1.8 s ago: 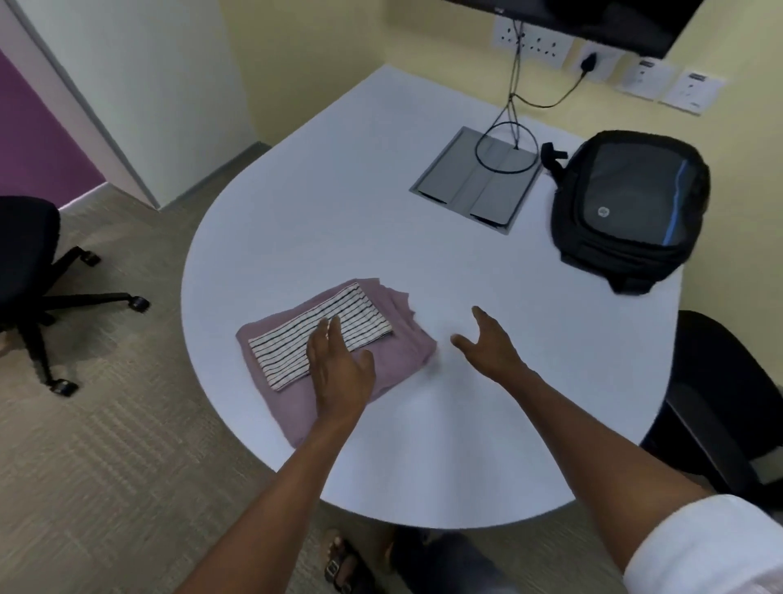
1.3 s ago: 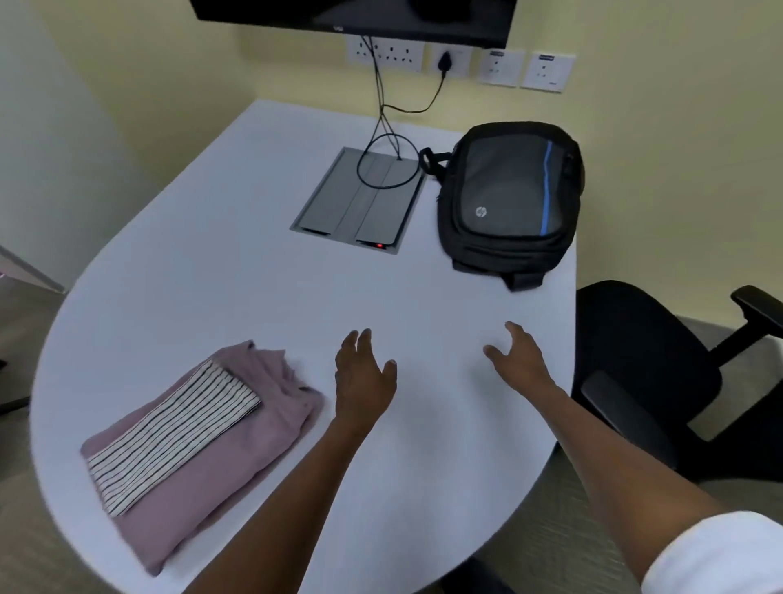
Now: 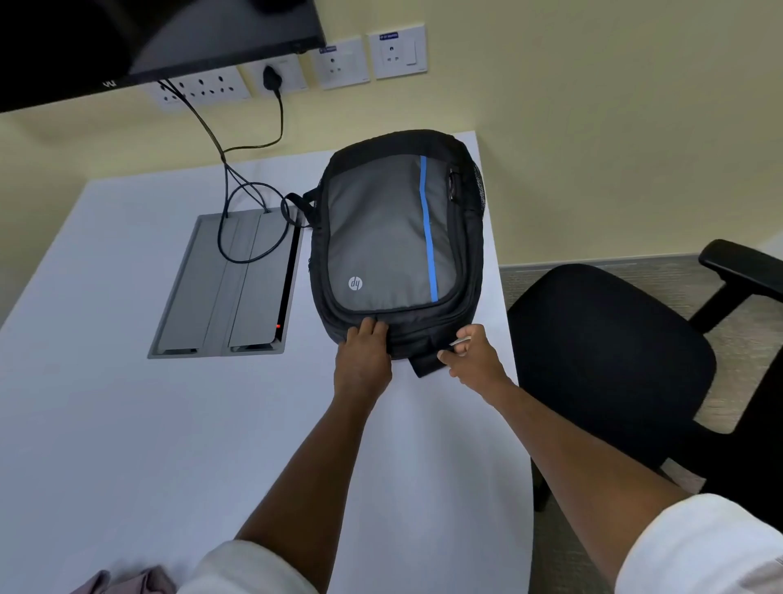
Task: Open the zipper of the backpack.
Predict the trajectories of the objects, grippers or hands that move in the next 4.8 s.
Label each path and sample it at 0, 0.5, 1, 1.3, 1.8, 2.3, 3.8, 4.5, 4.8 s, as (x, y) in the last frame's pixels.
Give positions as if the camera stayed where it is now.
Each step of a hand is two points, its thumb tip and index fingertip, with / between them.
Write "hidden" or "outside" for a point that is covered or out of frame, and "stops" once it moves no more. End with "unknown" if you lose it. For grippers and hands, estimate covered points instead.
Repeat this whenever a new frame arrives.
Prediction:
black and grey backpack with blue stripe: (396, 242) (383, 303) (367, 431) (349, 512) (334, 542) (325, 549) (342, 503) (343, 493) (336, 503)
left hand: (377, 352)/(383, 330) (355, 435)/(365, 407) outside/(338, 550) outside outside outside/(229, 574) (224, 520)/(217, 530) (205, 558)/(207, 567) (208, 591)/(210, 590)
right hand: (440, 355)/(457, 339) (419, 430)/(448, 414) (402, 591)/(436, 574) outside outside (338, 520)/(327, 514) (239, 484)/(230, 483) (239, 440)/(241, 426) (225, 475)/(210, 464)

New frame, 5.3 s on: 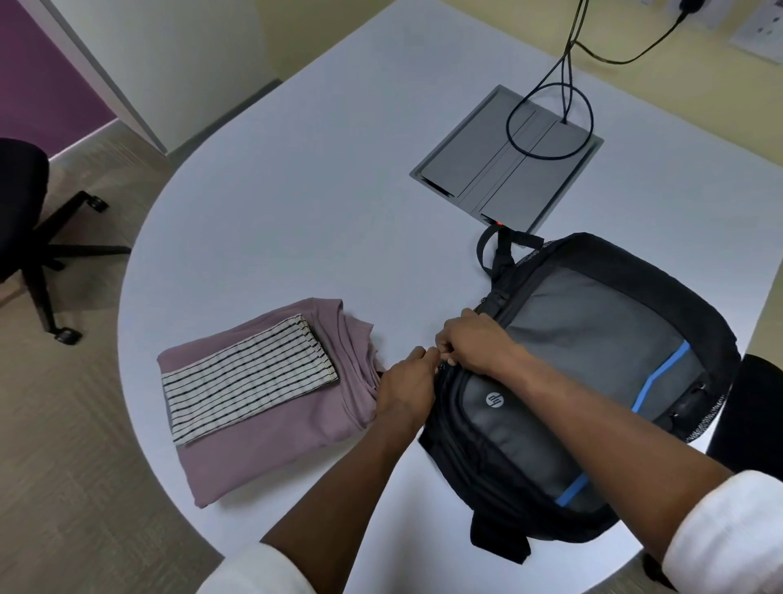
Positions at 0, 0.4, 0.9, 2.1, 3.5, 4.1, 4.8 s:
black and grey backpack with blue stripe: (577, 385) (578, 379) (581, 379) (573, 396) (569, 393) (571, 405) (574, 398)
left hand: (428, 367)/(430, 365) (407, 403)/(420, 392) (419, 464)/(431, 451) (428, 455)/(441, 457) (441, 411)/(442, 427) (464, 448)/(460, 434) (524, 505)/(522, 501)
right hand: (454, 351)/(450, 357) (459, 337)/(450, 347) (460, 334)/(453, 342) (452, 442)/(451, 450) (501, 503)/(497, 491) (549, 554)/(539, 547) (567, 557)/(563, 555)

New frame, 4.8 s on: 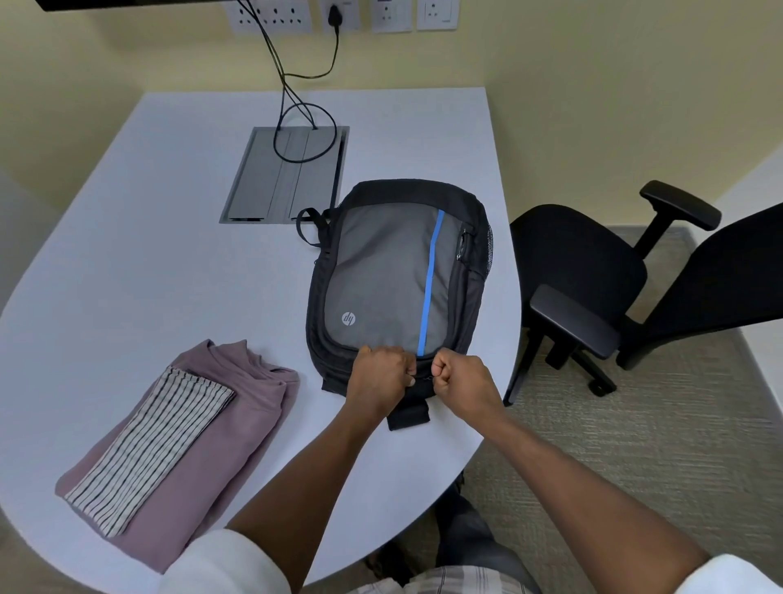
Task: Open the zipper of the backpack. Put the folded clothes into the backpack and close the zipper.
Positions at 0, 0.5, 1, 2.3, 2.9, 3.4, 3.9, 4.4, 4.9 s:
black and grey backpack with blue stripe: (398, 285) (401, 280) (405, 278) (331, 305) stops
folded pink sweatshirt with striped shorts: (175, 451) (175, 451) (175, 451) (175, 451) (182, 448) (183, 444) (148, 451) (176, 443) (181, 447)
left hand: (409, 372)/(407, 372) (400, 368)/(396, 374) (401, 371)/(399, 372) (196, 420)/(208, 412) (158, 442)/(146, 416) (168, 436)/(158, 405) (164, 490)/(161, 508) (178, 483)/(184, 492) (129, 458)/(131, 486)
right hand: (450, 382)/(442, 380) (487, 338)/(483, 337) (495, 286)/(493, 284) (293, 395)/(286, 383) (213, 458)/(273, 437) (216, 457)/(240, 460) (142, 437)/(113, 401) (170, 439)/(151, 391) (176, 424)/(200, 374)

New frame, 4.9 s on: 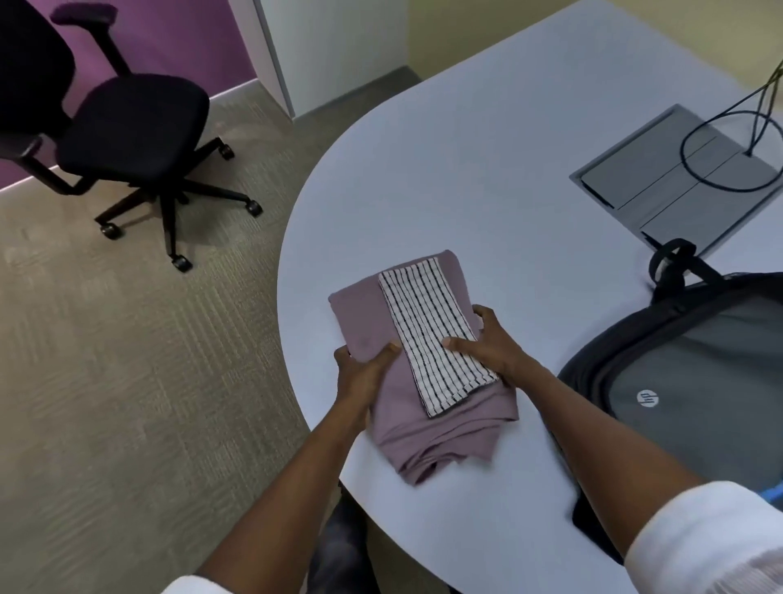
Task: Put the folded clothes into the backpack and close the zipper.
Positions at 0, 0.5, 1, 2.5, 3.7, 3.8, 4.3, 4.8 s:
folded pink sweatshirt with striped shorts: (426, 360) (412, 353) (411, 358) (412, 360) (397, 358) (399, 355) (406, 353) (498, 413)
left hand: (400, 339)/(366, 343) (393, 343)/(356, 345) (386, 328)/(355, 331) (404, 346)/(348, 337) (400, 323)/(389, 333) (396, 326)/(374, 337) (392, 307)/(382, 347) (461, 313)/(440, 340)
right hand: (440, 342)/(468, 308) (436, 340)/(456, 322) (398, 367)/(418, 340) (424, 359)/(429, 338) (358, 376)/(410, 334) (363, 368)/(413, 335) (403, 370)/(428, 338) (478, 422)/(517, 394)

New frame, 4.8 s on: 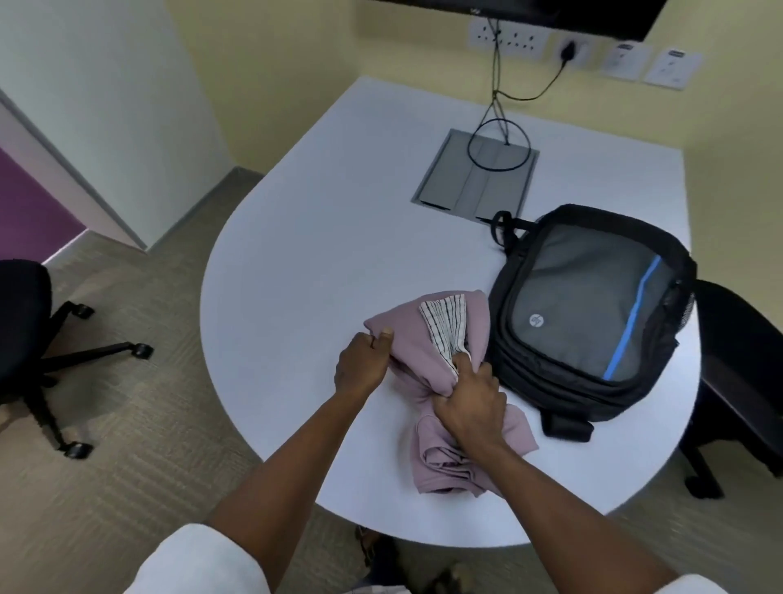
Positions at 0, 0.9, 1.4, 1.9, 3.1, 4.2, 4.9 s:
black and grey backpack with blue stripe: (590, 312) (590, 305) (587, 302) (595, 297) (585, 301) (620, 270) (602, 254)
folded pink sweatshirt with striped shorts: (451, 383) (652, 465) (641, 446) (641, 438) (600, 395) (613, 294) (604, 281)
left hand: (388, 328)/(384, 357) (527, 359)/(540, 354) (539, 357)/(539, 356) (587, 299)/(577, 301) (642, 178)/(638, 180) (718, 178)/(709, 178) (671, 165)/(666, 168)
right hand: (443, 401)/(457, 364) (600, 460)/(644, 446) (591, 452)/(640, 444) (581, 457)/(633, 443) (578, 417)/(607, 397) (590, 291)/(611, 286) (572, 269)/(599, 275)

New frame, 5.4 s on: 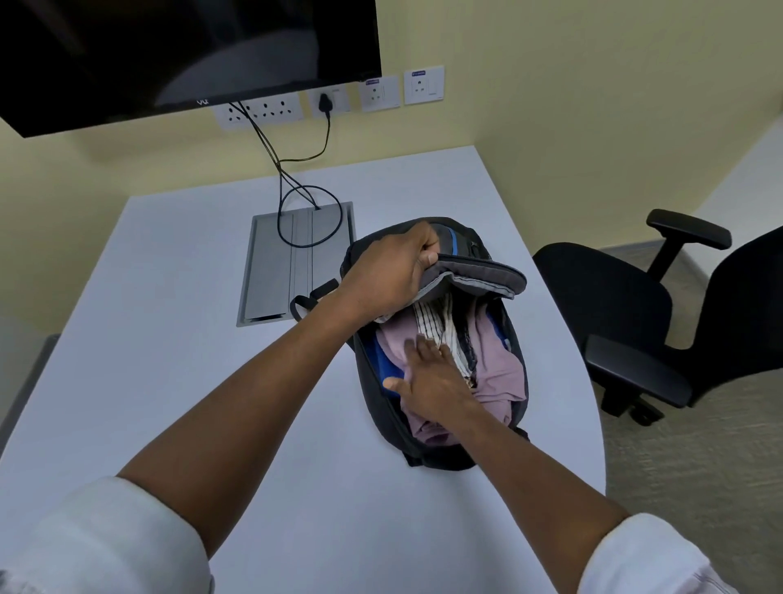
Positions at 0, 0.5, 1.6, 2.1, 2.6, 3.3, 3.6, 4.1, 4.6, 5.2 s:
black and grey backpack with blue stripe: (434, 337) (433, 339) (438, 334) (436, 333) (443, 335) (441, 355) (439, 361) (430, 364) (415, 360) (418, 352)
folded pink sweatshirt with striped shorts: (453, 365) (444, 370) (473, 425) stops
left hand: (430, 251)/(428, 254) (423, 252)/(421, 257) (480, 432)/(463, 403) (491, 406)/(477, 377) (499, 417)/(477, 422) (480, 446)/(460, 449) (437, 453)/(427, 461) (368, 433)/(367, 416) (324, 373)/(324, 355) (343, 349)/(344, 345)
right hand: (388, 376)/(411, 340) (463, 357)/(466, 341) (541, 384)/(533, 383) (530, 411)/(521, 382) (536, 415)/(540, 388) (540, 413)/(528, 404) (550, 399)/(542, 391) (515, 390)/(502, 374) (382, 336)/(368, 330) (346, 332)/(335, 328)

